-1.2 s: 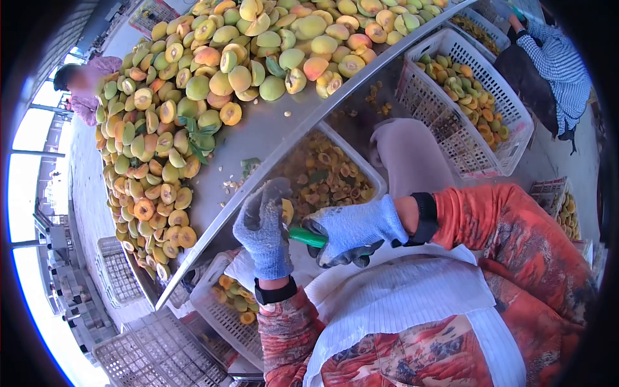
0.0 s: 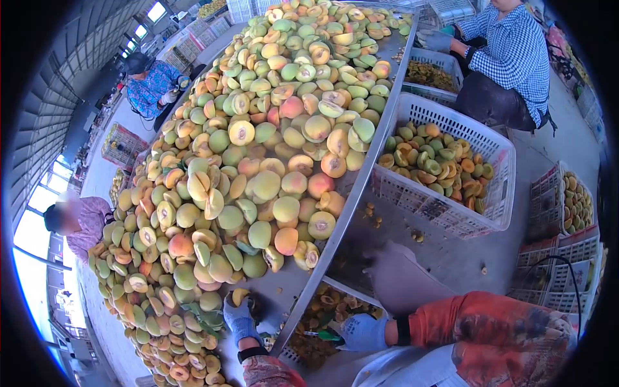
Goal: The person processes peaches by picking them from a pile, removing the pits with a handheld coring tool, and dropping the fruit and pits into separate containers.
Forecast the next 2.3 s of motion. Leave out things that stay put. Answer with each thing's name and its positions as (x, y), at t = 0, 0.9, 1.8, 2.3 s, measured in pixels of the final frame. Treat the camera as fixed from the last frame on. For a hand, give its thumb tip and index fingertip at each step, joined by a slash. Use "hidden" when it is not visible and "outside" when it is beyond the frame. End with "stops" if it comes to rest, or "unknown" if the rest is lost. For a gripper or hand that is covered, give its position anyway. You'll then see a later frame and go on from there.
green-handled coring tool: (327, 336) outside (326, 346) (319, 348)
orange-yellow peach half: (239, 296) outside hidden hidden
left hand: (247, 303)/(230, 294) outside (217, 308)/(210, 301) (282, 365)/(259, 342)
right hand: (337, 346)/(338, 334) outside (339, 354)/(335, 342) (305, 350)/(302, 346)

